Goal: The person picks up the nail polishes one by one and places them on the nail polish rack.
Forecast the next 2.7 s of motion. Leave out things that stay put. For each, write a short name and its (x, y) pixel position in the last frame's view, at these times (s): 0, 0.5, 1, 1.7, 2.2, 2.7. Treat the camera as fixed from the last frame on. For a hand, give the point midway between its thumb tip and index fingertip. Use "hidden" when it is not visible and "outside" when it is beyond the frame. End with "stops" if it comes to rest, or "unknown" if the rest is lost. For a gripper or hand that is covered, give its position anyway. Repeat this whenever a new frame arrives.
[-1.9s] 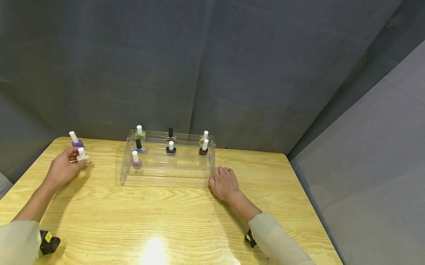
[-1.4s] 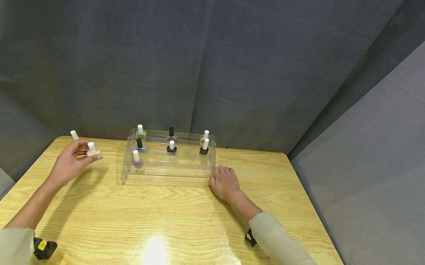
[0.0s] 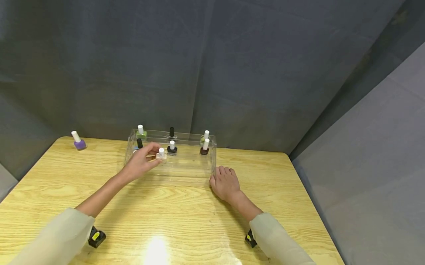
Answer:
clear nail polish bottle with white cap: (161, 155) (165, 156) (169, 159) (171, 162) stops
left hand: (170, 155) (174, 156) (177, 158) (179, 161) (178, 160) (160, 148)

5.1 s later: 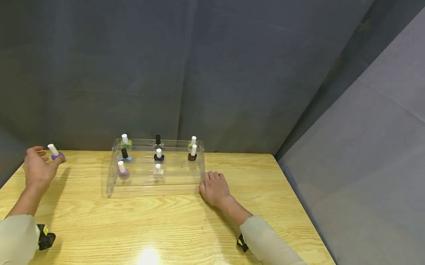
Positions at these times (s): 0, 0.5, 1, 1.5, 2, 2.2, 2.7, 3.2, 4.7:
bright purple nail polish bottle with white cap: (56, 154) (56, 154) (55, 153) (57, 154) (59, 158) (62, 159) (74, 154) (80, 154) (144, 156)
left hand: (64, 152) (66, 151) (64, 149) (68, 153) (65, 155) (66, 154) (82, 152) (89, 150) (154, 154)

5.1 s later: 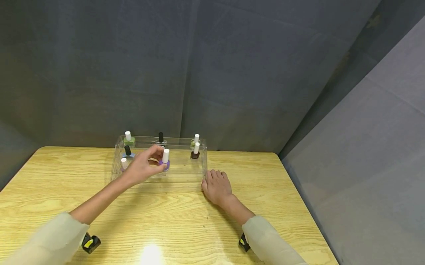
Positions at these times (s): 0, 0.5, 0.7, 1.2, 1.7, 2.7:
bright purple nail polish bottle with white cap: (165, 160) (183, 165) (187, 165) (193, 165) (195, 164) (198, 167)
left hand: (174, 159) (192, 164) (195, 163) (202, 164) (204, 163) (206, 166)

